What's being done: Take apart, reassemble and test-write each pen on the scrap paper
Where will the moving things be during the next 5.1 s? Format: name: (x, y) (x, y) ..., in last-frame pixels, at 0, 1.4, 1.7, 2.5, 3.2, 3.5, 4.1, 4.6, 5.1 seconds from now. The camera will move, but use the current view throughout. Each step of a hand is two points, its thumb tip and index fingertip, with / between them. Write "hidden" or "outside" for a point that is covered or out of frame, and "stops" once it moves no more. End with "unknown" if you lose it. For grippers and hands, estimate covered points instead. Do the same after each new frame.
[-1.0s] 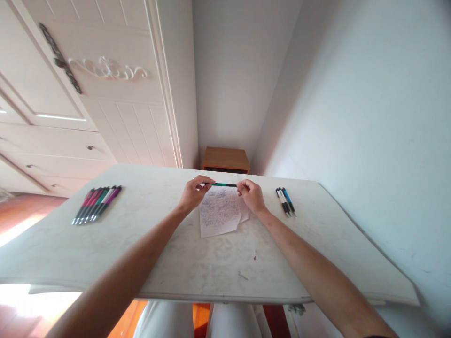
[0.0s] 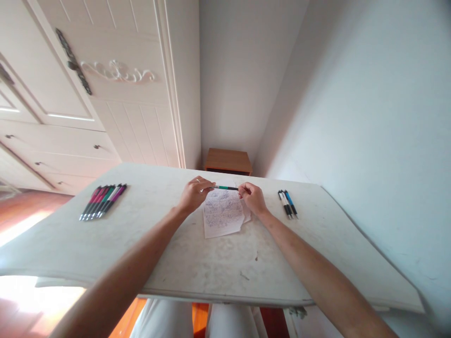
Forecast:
teal pen with black grip: (225, 188) (212, 195) (214, 199) (208, 199) (206, 200) stops
left hand: (213, 187)/(218, 186) (215, 181)/(216, 184) (214, 178)/(213, 192) (207, 183)/(203, 193) (203, 181)/(200, 192) (202, 181)/(200, 192) (200, 181)/(197, 192) stops
right hand: (240, 188)/(240, 193) (241, 179)/(237, 186) (246, 176)/(240, 187) (241, 179)/(239, 190) stops

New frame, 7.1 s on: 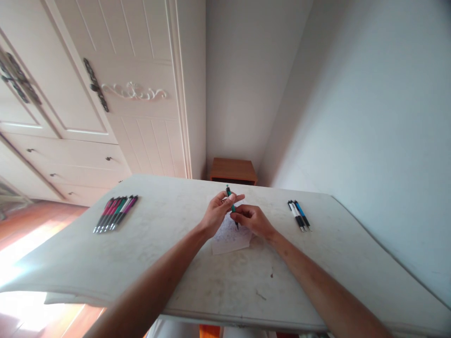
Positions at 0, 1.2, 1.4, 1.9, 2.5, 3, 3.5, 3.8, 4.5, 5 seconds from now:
teal pen with black grip: (233, 207) (233, 213) (233, 209) (263, 224) (257, 229) stops
left hand: (236, 196)/(236, 198) (227, 195)/(233, 204) (226, 190)/(235, 199) (228, 190)/(235, 199) (234, 199)/(236, 202) (237, 200)/(237, 204) stops
right hand: (230, 216)/(233, 219) (231, 220)/(242, 225) (231, 218)/(240, 224) (248, 230)/(250, 227) (243, 236)/(243, 237) stops

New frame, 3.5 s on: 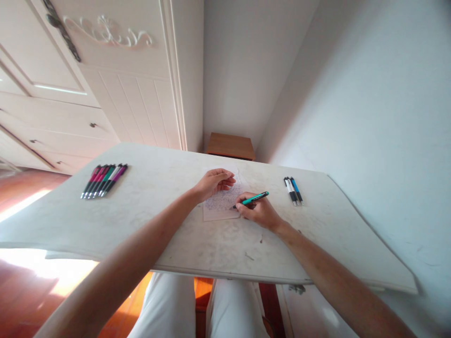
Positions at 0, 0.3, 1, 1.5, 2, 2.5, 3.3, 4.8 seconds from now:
teal pen with black grip: (251, 200) (252, 199) (251, 199) (251, 200) (252, 199) (253, 198) (271, 180) (252, 191)
left hand: (232, 174)/(232, 177) (233, 174)/(232, 177) (234, 174)/(232, 178) (233, 174)/(233, 178) (234, 174)/(233, 178) (234, 174)/(232, 178) (235, 174)/(233, 177) (217, 175)/(214, 170)
right hand: (237, 207)/(237, 207) (237, 207)/(238, 207) (236, 205)/(236, 206) (236, 206)/(237, 208) (237, 206)/(237, 207) (237, 206)/(238, 206) (260, 179)/(259, 180) (246, 194)/(243, 184)

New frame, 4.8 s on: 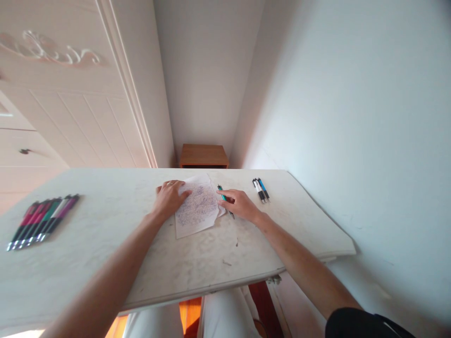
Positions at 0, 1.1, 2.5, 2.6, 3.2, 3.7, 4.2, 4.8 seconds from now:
teal pen with black grip: (225, 199) (270, 182) (268, 190) stops
scribbled scrap paper: (197, 206) (198, 195) (194, 198) (194, 198) (194, 203) (195, 207) (195, 208) (198, 210)
left hand: (189, 189)/(186, 185) (222, 217)/(225, 200) (219, 212)/(221, 210) (219, 212)/(221, 209) (216, 209)/(216, 198) (210, 206)/(210, 198) (197, 202)/(204, 193) (201, 200)/(204, 193)
right hand: (219, 202)/(216, 193) (274, 183)/(271, 185) (268, 184)/(267, 190) (268, 184)/(268, 192) (268, 184)/(268, 191) (268, 186)/(267, 191) (269, 182)/(267, 186) (216, 212)/(210, 204)

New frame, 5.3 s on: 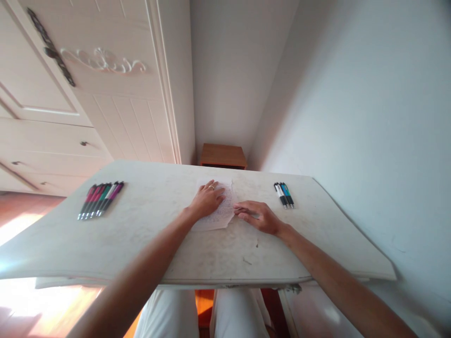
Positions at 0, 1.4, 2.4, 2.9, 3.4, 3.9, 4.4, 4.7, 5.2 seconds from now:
purple pen with black grip: (111, 198) (111, 198) (111, 198) (110, 198) (95, 215) (131, 208) (211, 189) (218, 191) (217, 188)
left hand: (224, 196)/(225, 191) (111, 208)/(106, 205) (97, 217)/(95, 219) (86, 214)/(87, 214) (84, 202)/(85, 203) (117, 187)/(116, 191) (213, 172)/(210, 177) (222, 174)/(220, 178) (221, 188)/(220, 187)
right hand: (241, 216)/(233, 207) (246, 207)/(242, 205) (246, 207)/(241, 205) (246, 207)/(241, 206) (245, 208)/(241, 206) (245, 208)/(241, 206) (244, 207)/(240, 206) (244, 207)/(240, 205) (235, 195)/(232, 193)

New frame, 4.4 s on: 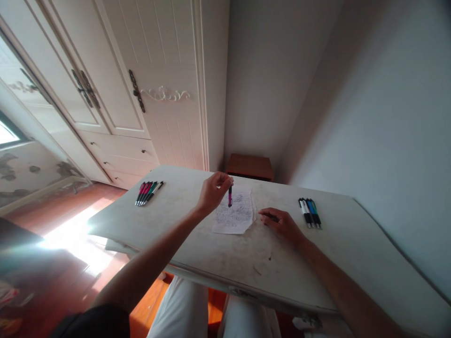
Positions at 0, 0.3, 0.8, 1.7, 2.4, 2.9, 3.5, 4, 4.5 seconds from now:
purple pen with black grip: (230, 194) (237, 196) (236, 194) (239, 194) (245, 191) stops
left hand: (232, 179)/(230, 183) (240, 182)/(239, 185) (239, 194)/(239, 193) (237, 198)/(238, 189) (232, 187)/(232, 190) (230, 182)/(227, 196) (231, 182)/(221, 197) (234, 189)/(232, 188) (231, 188)/(230, 193)
right hand: (261, 216)/(258, 215) (261, 216)/(258, 214) (252, 202)/(250, 200) (256, 188)/(256, 202) (262, 186)/(261, 200) stops

